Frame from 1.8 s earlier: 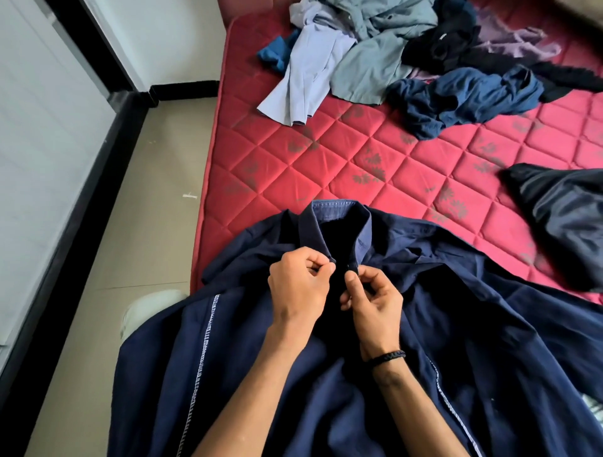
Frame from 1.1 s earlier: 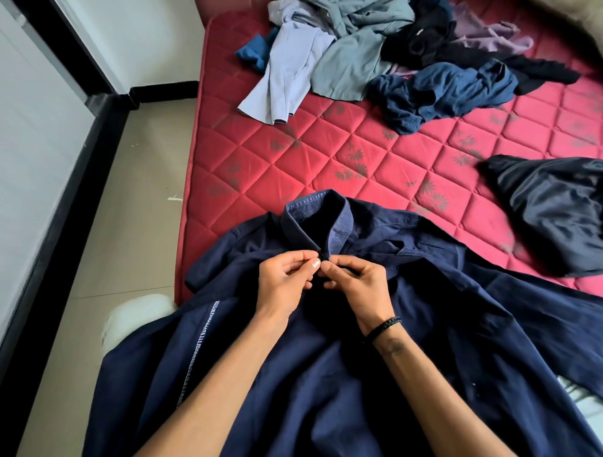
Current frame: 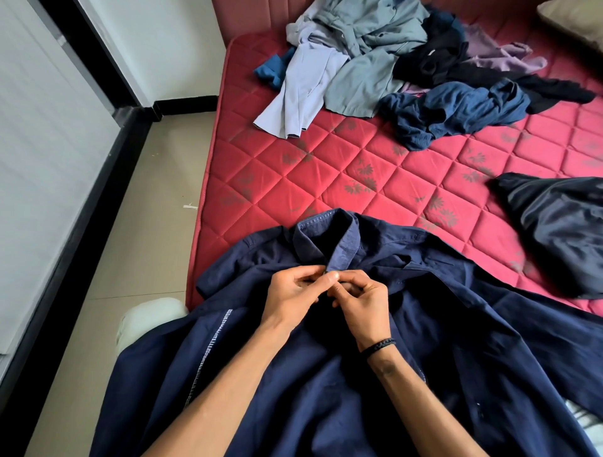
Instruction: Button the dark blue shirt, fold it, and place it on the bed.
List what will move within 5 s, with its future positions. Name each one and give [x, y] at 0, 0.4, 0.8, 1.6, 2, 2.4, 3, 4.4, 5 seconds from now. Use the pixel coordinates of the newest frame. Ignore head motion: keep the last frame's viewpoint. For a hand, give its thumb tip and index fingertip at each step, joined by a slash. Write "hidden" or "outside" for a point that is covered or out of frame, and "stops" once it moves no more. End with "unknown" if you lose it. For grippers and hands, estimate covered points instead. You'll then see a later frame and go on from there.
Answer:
dark blue button-up shirt: [328, 353] [325, 354] [325, 352] [325, 351] [326, 352] [324, 351] [338, 340] hidden hidden
left hand: [330, 274]/[330, 269] [320, 271]/[322, 266] [321, 271]/[321, 267] [323, 272]/[311, 247] [316, 271]/[306, 249] [316, 270]/[306, 246] [279, 241]/[276, 214] unknown
right hand: [329, 281]/[330, 280] [324, 280]/[328, 279] [324, 281]/[331, 278] [332, 276]/[332, 281] [331, 269]/[335, 268] [328, 281]/[332, 273] [387, 240]/[383, 214] unknown

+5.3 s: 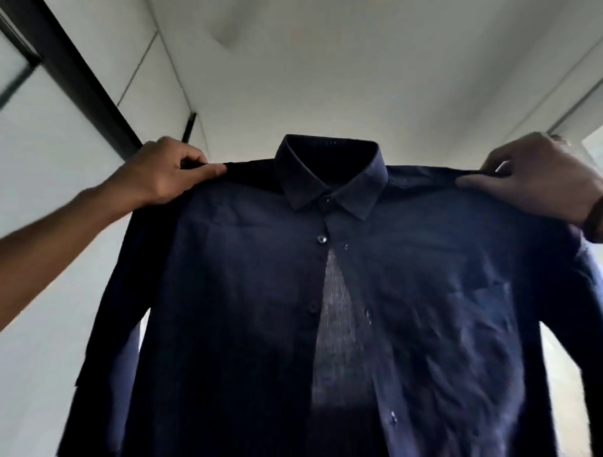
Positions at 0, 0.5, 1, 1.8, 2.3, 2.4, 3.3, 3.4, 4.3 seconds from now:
dark blue button-up shirt: [344, 325] outside outside outside outside outside outside outside outside
left hand: [229, 168]/[211, 183] [254, 383]/[237, 398] outside outside outside outside outside outside outside
right hand: [452, 181]/[480, 188] [429, 392]/[451, 393] outside outside outside outside outside outside outside

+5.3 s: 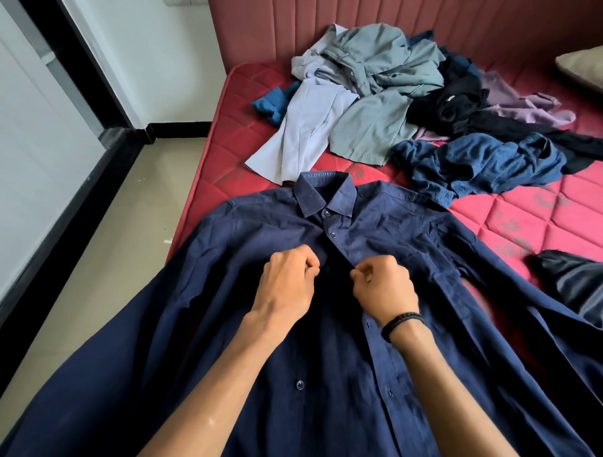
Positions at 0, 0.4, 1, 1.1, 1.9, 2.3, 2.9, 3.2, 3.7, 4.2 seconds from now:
dark blue button-up shirt: [332, 316] [337, 317] [338, 318] [337, 319] [339, 320] [338, 321] [334, 343] [333, 342] [348, 349] [349, 345]
left hand: [313, 267]/[315, 269] [331, 271]/[336, 265] [330, 277]/[332, 273] [330, 278]/[333, 273] [340, 270]/[334, 270] [329, 277]/[326, 265] [313, 326]/[322, 318] [325, 333]/[318, 326] [330, 334]/[329, 336] [341, 337]/[341, 328]
right hand: [358, 270]/[360, 275] [346, 269]/[344, 278] [341, 275]/[339, 283] [340, 276]/[338, 282] [335, 279]/[337, 280] [338, 276]/[335, 283] [333, 351]/[350, 331] [354, 336]/[356, 332] [365, 336]/[371, 341] [350, 339]/[354, 339]

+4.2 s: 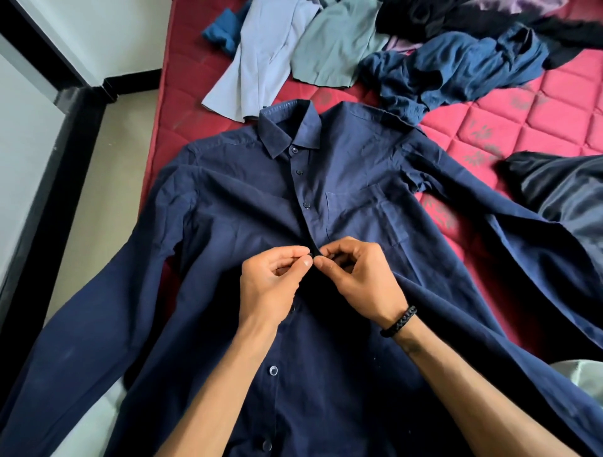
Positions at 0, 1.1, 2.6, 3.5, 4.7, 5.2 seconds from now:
dark blue button-up shirt: [316, 264] [310, 264] [308, 285] [311, 299] [302, 300] [301, 301]
left hand: [308, 258]/[307, 250] [309, 250]/[310, 253] [289, 314]/[295, 297] [301, 322]/[300, 324] stops
right hand: [316, 259]/[320, 258] [317, 257]/[317, 262] [328, 313]/[341, 297] [341, 316]/[342, 324] [320, 326]/[315, 326] [316, 323]/[312, 331]

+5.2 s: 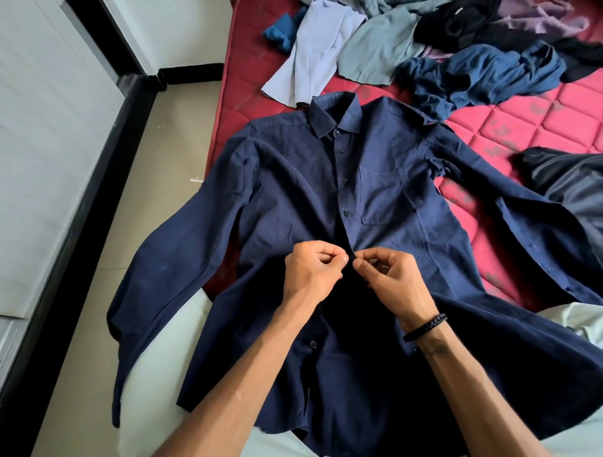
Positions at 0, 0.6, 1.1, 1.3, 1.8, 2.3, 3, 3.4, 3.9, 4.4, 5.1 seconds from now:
dark blue button-up shirt: [344, 240] [342, 239] [346, 242] [347, 241] [348, 247] [352, 247] [354, 250] [354, 247] stops
left hand: [341, 255]/[344, 256] [346, 250]/[345, 253] [348, 226]/[349, 217] [347, 216]/[347, 208] [339, 267]/[345, 260] [349, 278]/[351, 281] [357, 282]/[359, 278] [354, 276]/[354, 272] [359, 271]/[355, 271] [350, 266]/[342, 255] [348, 262]/[335, 257]
right hand: [355, 258]/[351, 263] [345, 259]/[351, 262] [360, 237]/[357, 237] [364, 220]/[365, 221] [364, 277]/[371, 274] [366, 275]/[370, 281] [364, 282]/[368, 285] [368, 275]/[363, 284] [353, 280]/[361, 286] [355, 277]/[359, 281] [352, 273]/[358, 272]

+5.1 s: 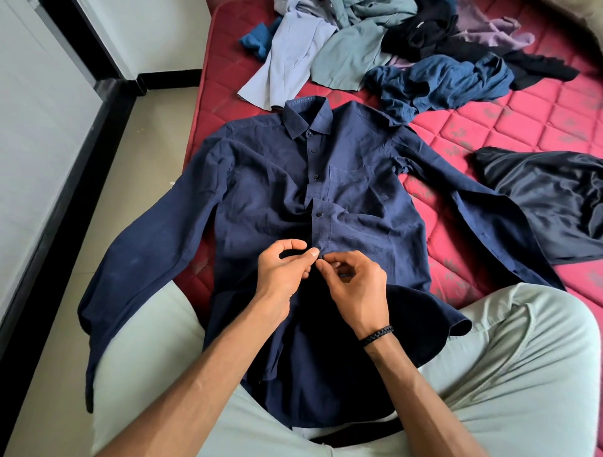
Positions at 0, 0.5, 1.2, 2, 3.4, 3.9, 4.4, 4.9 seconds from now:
left hand: [317, 251]/[305, 247] [320, 245]/[310, 240] [321, 243]/[315, 244] [318, 244]/[313, 244] [303, 290]/[305, 287] [317, 286]/[314, 280] [318, 277]/[315, 271] [305, 278]/[306, 273]
right hand: [320, 260]/[325, 260] [328, 257]/[328, 258] [321, 261]/[325, 255] [322, 259]/[323, 261] [321, 289]/[325, 291] [321, 286]/[323, 287] [326, 286]/[326, 281] [314, 280]/[311, 278]

